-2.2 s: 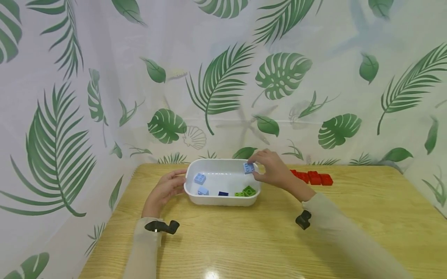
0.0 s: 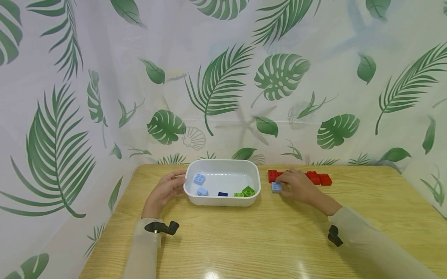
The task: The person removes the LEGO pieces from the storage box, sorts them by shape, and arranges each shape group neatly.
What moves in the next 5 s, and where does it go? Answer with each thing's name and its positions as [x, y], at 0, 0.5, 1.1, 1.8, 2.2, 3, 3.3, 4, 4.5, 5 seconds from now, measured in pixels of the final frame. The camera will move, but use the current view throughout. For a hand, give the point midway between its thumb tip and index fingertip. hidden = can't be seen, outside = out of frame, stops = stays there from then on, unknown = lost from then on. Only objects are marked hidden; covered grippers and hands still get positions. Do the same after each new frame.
lime green square LEGO brick: [239, 195] [239, 195] [239, 195] [239, 195] [239, 195] [235, 193] [233, 191] [232, 191] [232, 189] [232, 186]
right hand: [280, 184] [279, 183] [275, 178] [254, 172] [246, 180] [239, 186] [240, 185] [239, 186] [239, 185] [238, 182]

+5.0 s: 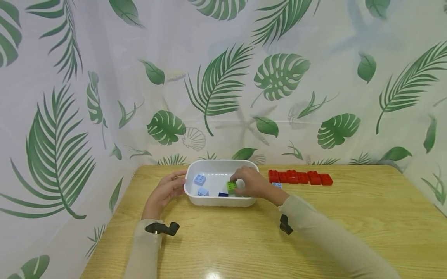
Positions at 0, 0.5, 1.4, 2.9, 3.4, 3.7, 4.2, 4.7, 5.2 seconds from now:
lime green square LEGO brick: [232, 187] [233, 180] [270, 172] [288, 182] [287, 185] stops
right hand: [239, 182] [240, 177] [274, 169] [291, 179] [290, 181] [290, 183] [290, 184] [289, 184] [288, 178]

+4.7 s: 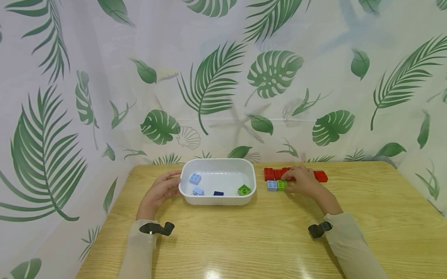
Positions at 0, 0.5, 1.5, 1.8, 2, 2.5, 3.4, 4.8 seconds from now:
light blue square LEGO brick: [195, 178] [195, 178] [195, 178] [195, 178] [195, 178] [195, 178] [195, 178] [210, 167]
right hand: [285, 181] [284, 176] [251, 169] [235, 168] [225, 167] [209, 171] [204, 175] [220, 166]

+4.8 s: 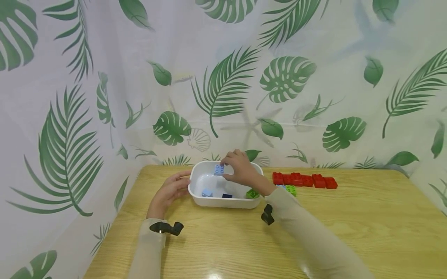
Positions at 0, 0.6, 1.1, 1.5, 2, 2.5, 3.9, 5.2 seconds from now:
light blue square LEGO brick: [219, 169] [244, 166] [273, 170] [291, 175] [301, 182] [304, 187] [302, 190] hidden
right hand: [228, 168] [252, 166] [278, 170] [294, 173] [305, 180] [307, 185] [304, 186] [244, 171]

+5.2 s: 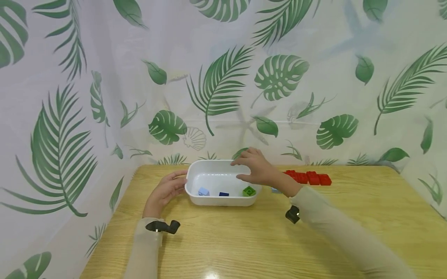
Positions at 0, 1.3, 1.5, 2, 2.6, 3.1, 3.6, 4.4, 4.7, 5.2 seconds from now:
light blue square LEGO brick: [203, 192] [202, 190] [201, 189] [205, 186] [211, 184] [217, 181] [229, 176] [266, 174] [282, 173] [300, 177]
right hand: [240, 169] [209, 187] [208, 185] [213, 183] [218, 180] [225, 178] [237, 173] [272, 172] [286, 171] [303, 175]

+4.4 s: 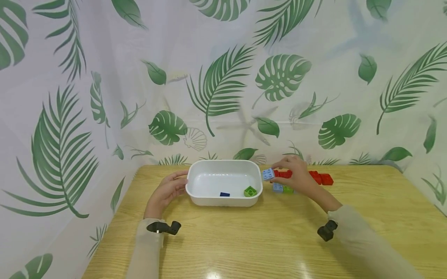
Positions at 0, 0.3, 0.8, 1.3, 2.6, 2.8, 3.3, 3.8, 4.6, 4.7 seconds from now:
light blue square LEGO brick: [267, 174] [283, 173] [302, 178] [309, 185] [309, 188] stops
right hand: [274, 172] [287, 172] [305, 175] [312, 183] [312, 187] [311, 187] [311, 187] [308, 184] [278, 171] [270, 171]

